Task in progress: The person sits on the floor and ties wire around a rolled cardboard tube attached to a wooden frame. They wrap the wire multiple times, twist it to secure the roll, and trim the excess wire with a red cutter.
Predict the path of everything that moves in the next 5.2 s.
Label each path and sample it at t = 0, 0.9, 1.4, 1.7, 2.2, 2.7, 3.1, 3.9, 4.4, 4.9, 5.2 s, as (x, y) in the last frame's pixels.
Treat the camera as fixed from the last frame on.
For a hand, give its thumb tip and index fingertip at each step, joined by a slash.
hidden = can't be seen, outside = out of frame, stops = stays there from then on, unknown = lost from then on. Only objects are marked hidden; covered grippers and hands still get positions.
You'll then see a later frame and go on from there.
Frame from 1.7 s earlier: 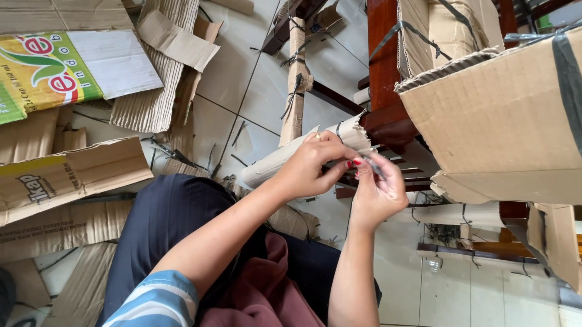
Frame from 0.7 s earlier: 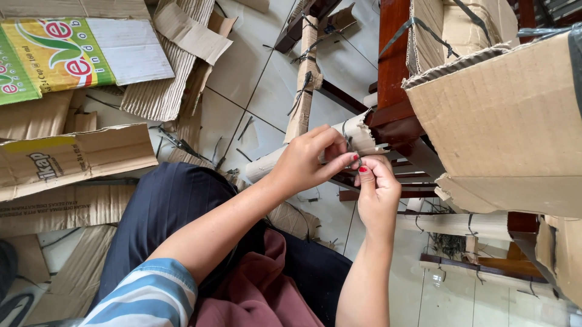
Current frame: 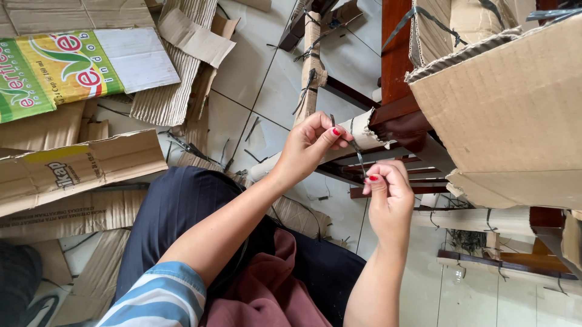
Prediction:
black plastic twine piece: (355, 146) (352, 137) (356, 140) (353, 143) (345, 136) (354, 137) stops
left hand: (339, 128)/(341, 134) (325, 114)/(325, 118) (350, 136)/(353, 136) (349, 126)/(353, 127) (346, 123)/(350, 121) (346, 122)/(350, 120) (346, 122)/(349, 122) (347, 134)/(346, 125) (344, 136)/(345, 133) stops
right hand: (378, 170)/(368, 178) (370, 152)/(358, 160) (365, 155)/(356, 163) (354, 153)/(342, 158) (284, 153)/(272, 164) (386, 180)/(396, 173) (352, 147)/(350, 146) (350, 144)/(348, 146) (341, 144)/(342, 148) (364, 143)/(367, 147) (358, 140)/(364, 141)

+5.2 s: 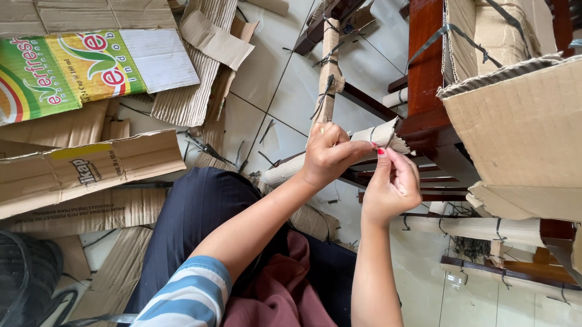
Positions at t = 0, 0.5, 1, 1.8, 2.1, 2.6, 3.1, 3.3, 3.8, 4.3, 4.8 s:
long black twine strand: hidden hidden hidden (326, 203) (317, 208) (300, 208) (342, 201) (339, 203) (328, 198) (333, 190) (333, 190)
left hand: (368, 145)/(371, 143) (371, 151)/(368, 153) (348, 124)/(353, 127) (365, 153)/(360, 159) (367, 154)/(360, 159) (366, 150)/(361, 157) (345, 164)/(347, 165) (347, 172)/(345, 178) (279, 264)/(276, 264) (289, 306)/(293, 305) (293, 288)/(294, 287)
right hand: (384, 148)/(389, 150) (379, 154)/(376, 154) (395, 158)/(393, 159) (355, 183)/(358, 178) (331, 227)/(333, 223) (315, 222)/(310, 226) (355, 222)/(350, 220) (361, 222)/(358, 220) (354, 229)/(366, 221) (322, 241)/(324, 233) (317, 224)/(320, 221)

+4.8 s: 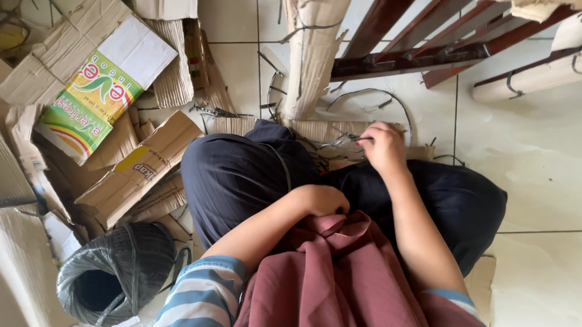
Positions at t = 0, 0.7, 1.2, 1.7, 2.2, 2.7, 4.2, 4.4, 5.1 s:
red utility cutter: hidden hidden (364, 131) (348, 92) (316, 75) (289, 73) (325, 160) stops
black plastic twine piece: (302, 27) (302, 27) (302, 27) (296, 32) (289, 35) stops
black plastic twine piece: (350, 139) (341, 119) (359, 141) (352, 108) (330, 102) (279, 89) (318, 117) (325, 109) (322, 106)
left hand: (342, 218)/(348, 216) (341, 132)/(331, 127) (273, 78)/(270, 84) (288, 38)/(290, 40) (272, 53)/(266, 53) (274, 109)/(266, 73) (314, 94)/(311, 84) (324, 101)/(320, 91) (306, 66)/(301, 60)
right hand: (361, 142)/(363, 139) (368, 111)/(395, 86) (368, 134)/(361, 132) (355, 99)/(350, 98) (331, 87)/(329, 74) (303, 86)/(295, 87) (316, 147)/(314, 135) (322, 111)/(320, 104) (344, 138)/(334, 139)

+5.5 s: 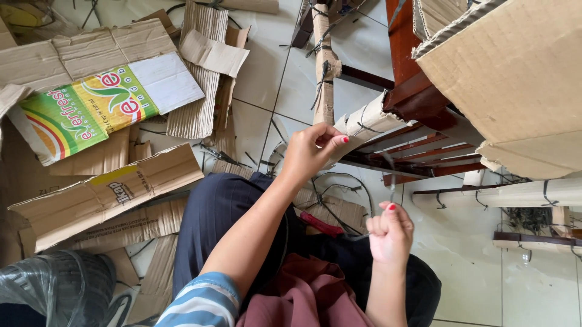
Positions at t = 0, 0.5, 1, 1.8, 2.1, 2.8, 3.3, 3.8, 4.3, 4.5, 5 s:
black plastic twine piece: (392, 177) (387, 155) (371, 151) (365, 151) (357, 140) (317, 147) (319, 149) (324, 148) (326, 148) (327, 158) (336, 164)
left hand: (348, 139)/(341, 138) (345, 135)/(337, 135) (326, 121)/(323, 111) (338, 112)/(341, 88) (335, 111)/(340, 105) (298, 167)/(304, 168) (310, 182)/(307, 178) (333, 176)/(336, 179) (317, 173)/(321, 177) (317, 162)/(325, 159) (338, 165)/(333, 164)
right hand: (393, 207)/(382, 203) (384, 172)/(372, 169) (374, 157)/(368, 156) (375, 150)/(371, 152) (372, 149)/(370, 151) (342, 167)/(341, 167) (325, 152)/(335, 168) (322, 158)/(336, 167) (336, 157)/(335, 158) (339, 159)/(332, 168) (339, 171)/(337, 172)

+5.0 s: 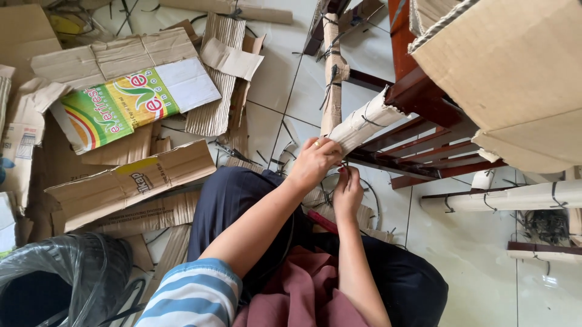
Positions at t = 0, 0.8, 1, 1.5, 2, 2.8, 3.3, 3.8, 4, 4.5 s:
black plastic twine piece: (342, 162) (345, 152) (344, 156) (335, 149) (330, 150) (327, 151) (331, 146) (332, 149) (334, 154) (336, 161)
left hand: (343, 162)/(338, 160) (342, 160)/(341, 162) (342, 157)/(343, 157) (329, 159)/(332, 157) (332, 159)/(322, 146) (326, 142)/(322, 151) (324, 131)/(319, 138) (336, 144)/(330, 143) (330, 149)/(332, 146) (339, 153)/(338, 153)
right hand: (345, 169)/(343, 170) (341, 160)/(342, 157) (344, 157)/(346, 157) (343, 154)/(337, 152) (335, 160)/(332, 159) (328, 160)/(325, 168) (341, 165)/(344, 170) (339, 161)/(342, 167) (338, 166)/(342, 171) (332, 169)/(335, 178)

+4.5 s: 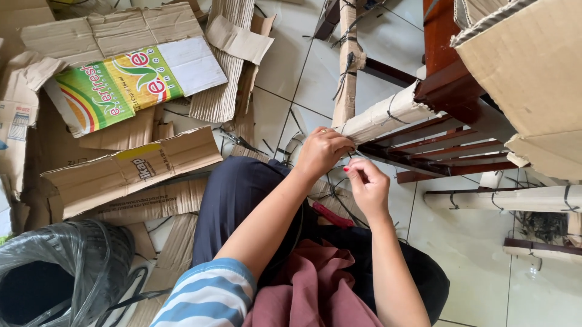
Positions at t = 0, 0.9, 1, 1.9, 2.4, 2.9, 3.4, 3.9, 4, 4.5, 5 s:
red utility cutter: (329, 214) (329, 214) (329, 214) (329, 214) (329, 214) (329, 214) (329, 214) (343, 207) (361, 208) (350, 173) (336, 173)
black plastic twine piece: (349, 155) (354, 149) (352, 148) (345, 145) (342, 144) (344, 142) (341, 145) (341, 145) (340, 143) (339, 143) (342, 139)
left hand: (353, 146)/(351, 147) (345, 148)/(351, 149) (348, 149)/(351, 147) (340, 148)/(340, 137) (338, 145)/(339, 147) (333, 134)/(334, 136) (341, 155)/(339, 156) (329, 158)/(329, 165) (327, 157)/(329, 163) (327, 156)/(329, 162) (323, 176)/(324, 182)
right hand: (346, 163)/(348, 173) (344, 145)/(354, 134) (350, 143)/(358, 136) (344, 146)/(342, 146) (340, 149)/(342, 149) (357, 153)/(358, 155) (344, 199)/(343, 201) (348, 221)/(350, 222) (358, 219)/(359, 216) (343, 177)/(341, 180) (332, 179)/(333, 179)

